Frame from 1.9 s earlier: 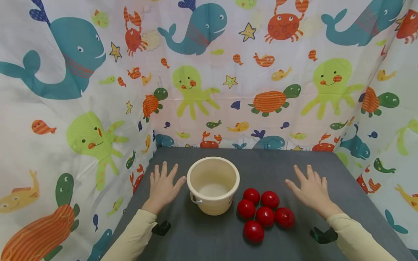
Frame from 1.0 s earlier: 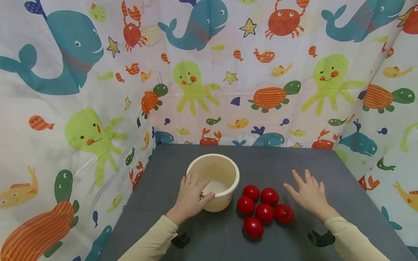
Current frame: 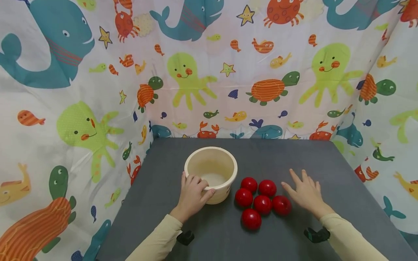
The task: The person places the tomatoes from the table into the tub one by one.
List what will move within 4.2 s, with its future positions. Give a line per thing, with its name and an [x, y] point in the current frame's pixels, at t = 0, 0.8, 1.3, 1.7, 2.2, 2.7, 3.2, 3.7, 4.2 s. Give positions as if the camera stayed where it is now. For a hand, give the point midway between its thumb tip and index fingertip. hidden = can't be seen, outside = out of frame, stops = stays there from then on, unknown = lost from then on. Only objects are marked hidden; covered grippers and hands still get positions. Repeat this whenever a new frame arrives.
red tomato: [281, 205] [279, 204] [280, 203] [282, 200] [286, 178] [269, 158] [237, 153] [219, 155] [212, 163]
right hand: [286, 177] [276, 190] [277, 194] [279, 191] [283, 170] [267, 149] [236, 144] [217, 147] [209, 156]

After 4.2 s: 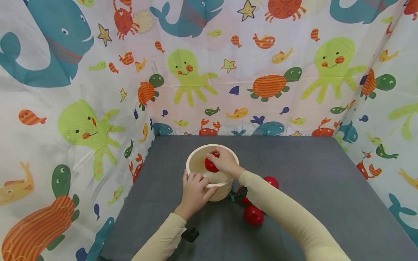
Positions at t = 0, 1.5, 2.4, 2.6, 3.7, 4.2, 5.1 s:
red tomato: [213, 162] [206, 175] [214, 175] stops
right hand: [210, 154] [207, 166] [266, 146] [280, 150] [282, 175] [272, 176] [269, 177]

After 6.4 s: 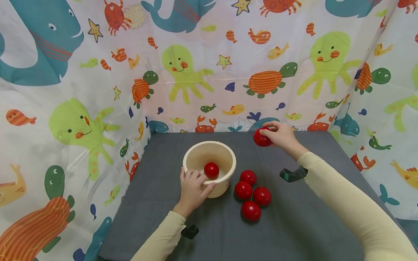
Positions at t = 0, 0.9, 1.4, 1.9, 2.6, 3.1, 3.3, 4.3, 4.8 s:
red tomato: [263, 137] [211, 157] [204, 168] [200, 176] [211, 192] stops
right hand: [262, 129] [214, 140] [207, 152] [204, 160] [205, 159] [204, 159] [206, 157] [273, 149] [283, 170]

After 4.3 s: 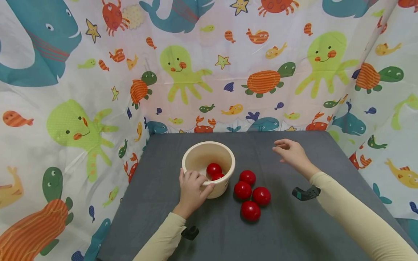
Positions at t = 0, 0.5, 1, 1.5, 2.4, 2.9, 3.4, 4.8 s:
red tomato: [261, 196] [261, 196] [261, 196] [260, 196] [265, 193] [281, 166] [265, 136] [210, 157]
right hand: [273, 145] [284, 167] [271, 182] [259, 186] [266, 182] [281, 155] [265, 127] [208, 150]

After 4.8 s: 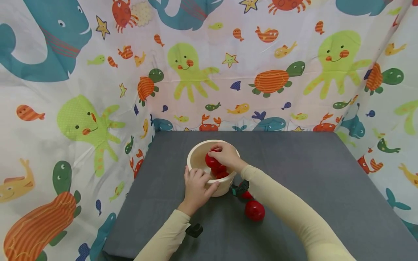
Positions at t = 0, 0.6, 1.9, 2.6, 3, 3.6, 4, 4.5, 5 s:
red tomato: [214, 159] [214, 163] [211, 179] [211, 179] [211, 179] hidden hidden hidden hidden
right hand: [212, 151] [212, 156] [227, 141] [279, 142] [277, 153] [258, 166] [252, 170] [251, 171] [255, 167]

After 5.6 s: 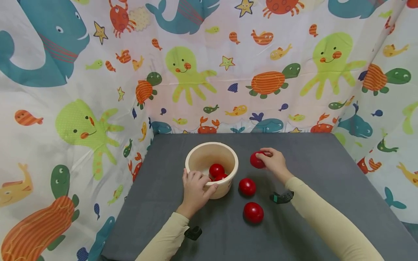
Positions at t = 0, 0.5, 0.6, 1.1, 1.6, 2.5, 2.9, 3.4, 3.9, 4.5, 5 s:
red tomato: [259, 159] [254, 142] [252, 141] [231, 140] [212, 151] [211, 166] [204, 169] stops
right hand: [260, 151] [255, 133] [253, 132] [232, 132] [213, 144] [209, 159] [211, 158] [213, 155] [246, 144] [278, 150] [270, 170]

